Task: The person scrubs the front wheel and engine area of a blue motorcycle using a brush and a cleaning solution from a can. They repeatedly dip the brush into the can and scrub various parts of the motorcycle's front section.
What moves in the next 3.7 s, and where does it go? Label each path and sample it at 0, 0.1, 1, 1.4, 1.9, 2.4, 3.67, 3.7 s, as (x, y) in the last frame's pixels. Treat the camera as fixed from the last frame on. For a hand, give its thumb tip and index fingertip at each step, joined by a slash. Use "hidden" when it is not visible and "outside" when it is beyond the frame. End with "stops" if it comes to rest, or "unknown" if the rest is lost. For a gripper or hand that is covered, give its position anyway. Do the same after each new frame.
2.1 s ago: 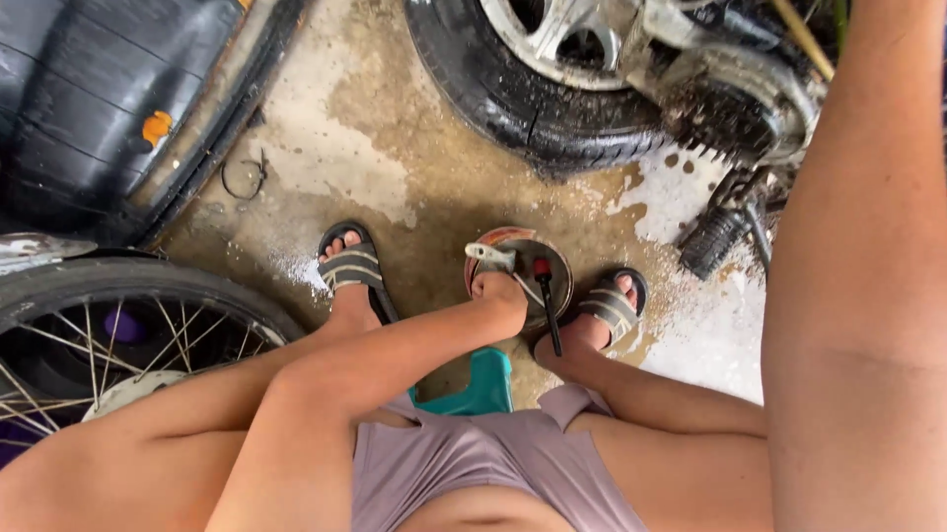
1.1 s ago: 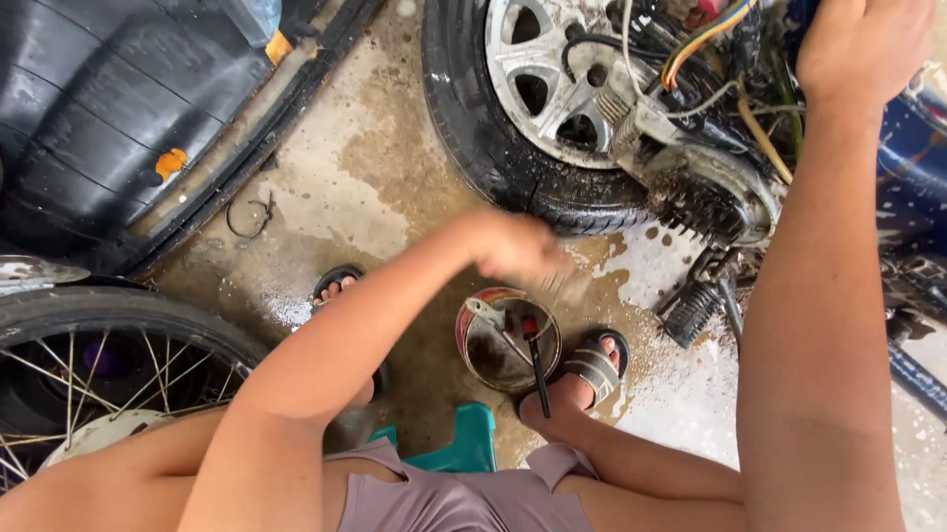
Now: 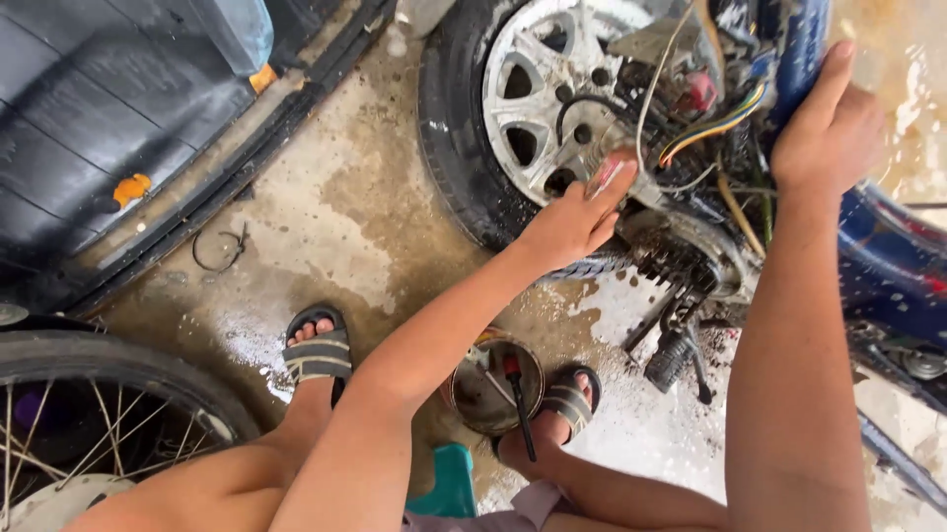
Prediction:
wooden scrub brush: (607, 177) (599, 154) (620, 186) (598, 163) (599, 169) (589, 159) (587, 191) (588, 187)
left hand: (610, 209)/(633, 157) (603, 196)/(621, 149) (628, 191)/(587, 153) (612, 173)/(573, 137) (614, 180)/(575, 146) (602, 168)/(570, 136) (596, 201)/(572, 170) (599, 197)/(573, 166)
right hand: (846, 53)/(807, 121) (846, 55)/(804, 124) (861, 44)/(816, 102) (844, 61)/(816, 129) (848, 56)/(811, 108) (851, 67)/(818, 111) (860, 63)/(825, 85) (859, 67)/(835, 84)

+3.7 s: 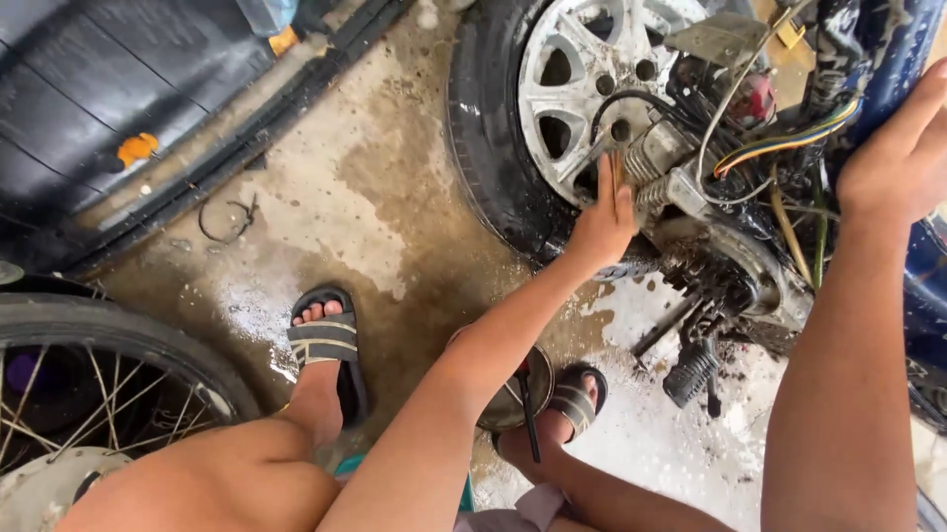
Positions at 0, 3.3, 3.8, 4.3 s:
wooden scrub brush: (618, 183) (635, 165) (618, 125) (619, 180)
left hand: (629, 195)/(603, 159) (645, 169)/(619, 131) (631, 147)/(602, 118) (632, 186)/(603, 152)

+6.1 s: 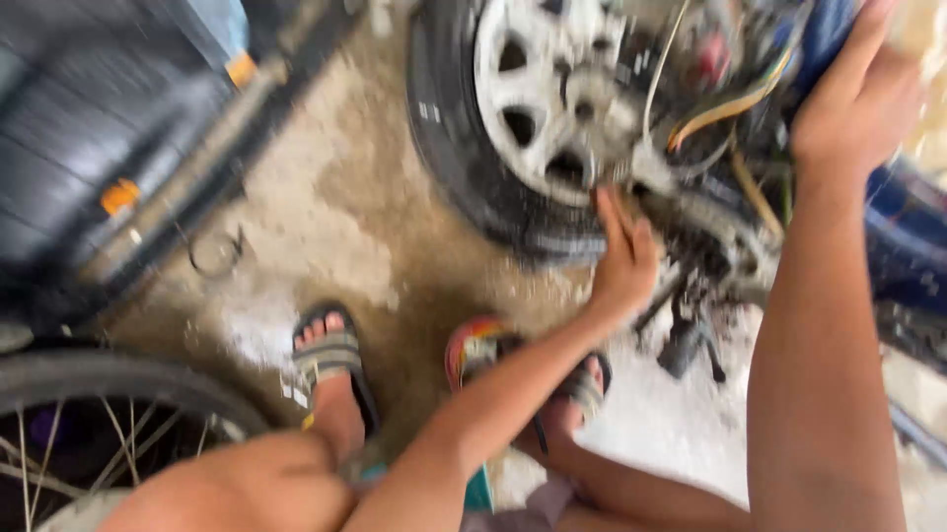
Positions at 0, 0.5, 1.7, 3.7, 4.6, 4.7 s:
wooden scrub brush: (624, 219) (616, 295) (501, 368) (411, 299) hidden hidden
round red tin can: (491, 364) (491, 364) (500, 366) (391, 277) stops
left hand: (641, 216)/(594, 181) (625, 330)/(601, 264) (471, 369)/(458, 326) unknown
right hand: (880, 10)/(844, 92) (849, 26)/(802, 84) (505, 411)/(522, 376) (430, 313)/(403, 286) (435, 304)/(434, 288) (432, 311)/(434, 295)

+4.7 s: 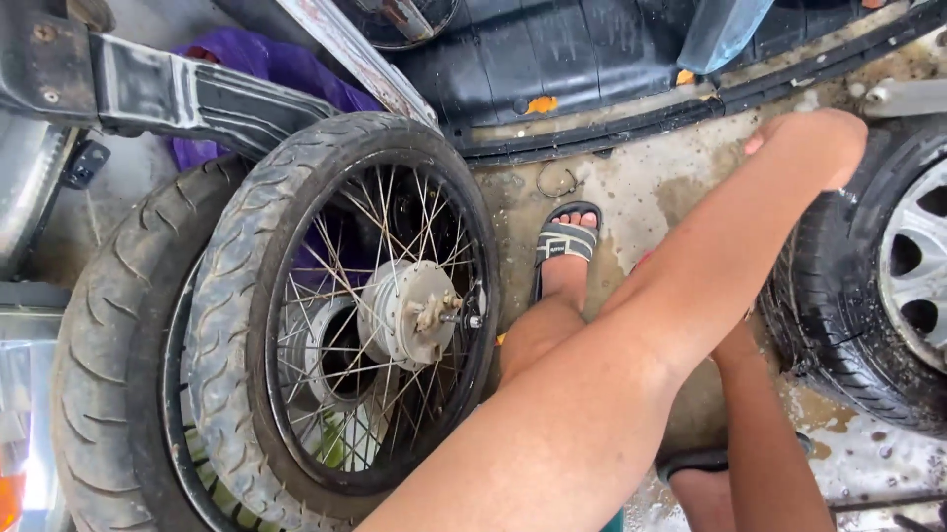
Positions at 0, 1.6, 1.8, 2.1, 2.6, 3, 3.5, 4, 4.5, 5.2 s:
wooden scrub brush: hidden (694, 276) (685, 285) (684, 284) (734, 265) (789, 243) (896, 201) outside outside outside
right hand: (711, 324)/(717, 313) (672, 293)/(688, 295) (658, 292)/(687, 284) (675, 285)/(673, 277) (670, 285)/(682, 259) (676, 284)/(680, 266) (903, 193)/(898, 153) outside outside outside

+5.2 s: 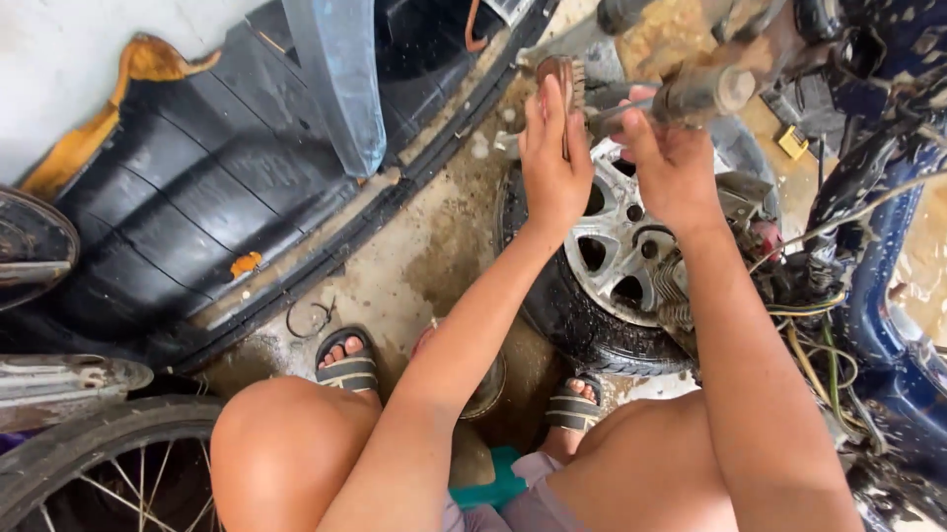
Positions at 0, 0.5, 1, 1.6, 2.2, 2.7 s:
wooden scrub brush: (561, 92) (565, 139) (575, 102) (621, 79) (581, 97) (583, 139)
left hand: (578, 133)/(552, 90) (582, 152)/(564, 105) (589, 105)/(595, 80) (626, 71)/(630, 57) (594, 124)/(587, 86) (595, 167)/(569, 116)
right hand: (630, 119)/(631, 101) (646, 146)/(653, 130) (657, 172)/(656, 144) (652, 170)/(650, 148) (648, 179)/(644, 155) (614, 156)/(600, 161)

